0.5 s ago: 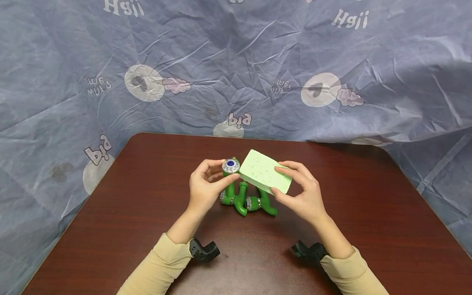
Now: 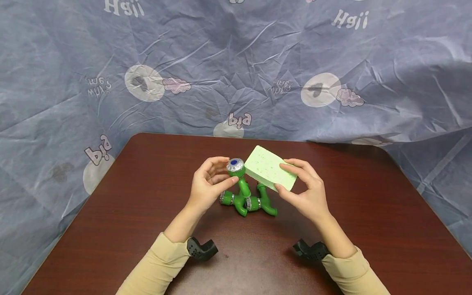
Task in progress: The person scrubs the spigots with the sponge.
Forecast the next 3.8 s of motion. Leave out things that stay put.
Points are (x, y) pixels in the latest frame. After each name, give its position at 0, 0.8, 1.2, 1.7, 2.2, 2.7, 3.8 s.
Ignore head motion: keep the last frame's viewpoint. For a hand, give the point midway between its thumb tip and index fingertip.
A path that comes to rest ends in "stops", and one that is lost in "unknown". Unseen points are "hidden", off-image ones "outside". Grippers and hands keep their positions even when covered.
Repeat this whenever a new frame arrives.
light green sponge: (270, 169) (268, 171) (268, 173) (272, 170) (276, 164) (287, 157) (291, 171)
green spigot: (239, 177) (241, 178) (240, 178) (238, 176) (234, 169) (217, 165) (215, 176)
left hand: (238, 170) (243, 177) (243, 180) (238, 172) (228, 165) (211, 158) (209, 169)
right hand: (285, 177) (286, 180) (286, 181) (287, 179) (292, 174) (301, 166) (301, 174)

